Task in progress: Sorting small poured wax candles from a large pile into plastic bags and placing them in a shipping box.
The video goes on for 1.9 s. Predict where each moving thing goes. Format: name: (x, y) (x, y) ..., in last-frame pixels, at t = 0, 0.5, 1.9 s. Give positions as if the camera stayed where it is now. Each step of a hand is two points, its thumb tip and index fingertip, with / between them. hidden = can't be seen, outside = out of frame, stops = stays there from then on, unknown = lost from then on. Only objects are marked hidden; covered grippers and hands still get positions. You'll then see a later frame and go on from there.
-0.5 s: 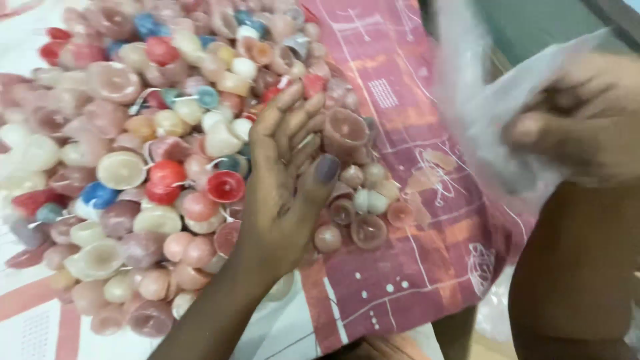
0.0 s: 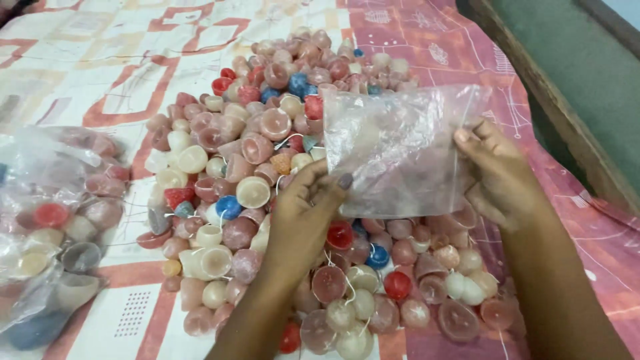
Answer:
clear empty zip plastic bag: (402, 152) (421, 246) (382, 166)
left hand: (346, 183)/(341, 159) (373, 214)/(365, 188) (390, 257)/(391, 222)
right hand: (460, 136)/(452, 125) (448, 169)/(439, 152) (418, 179)/(427, 146)

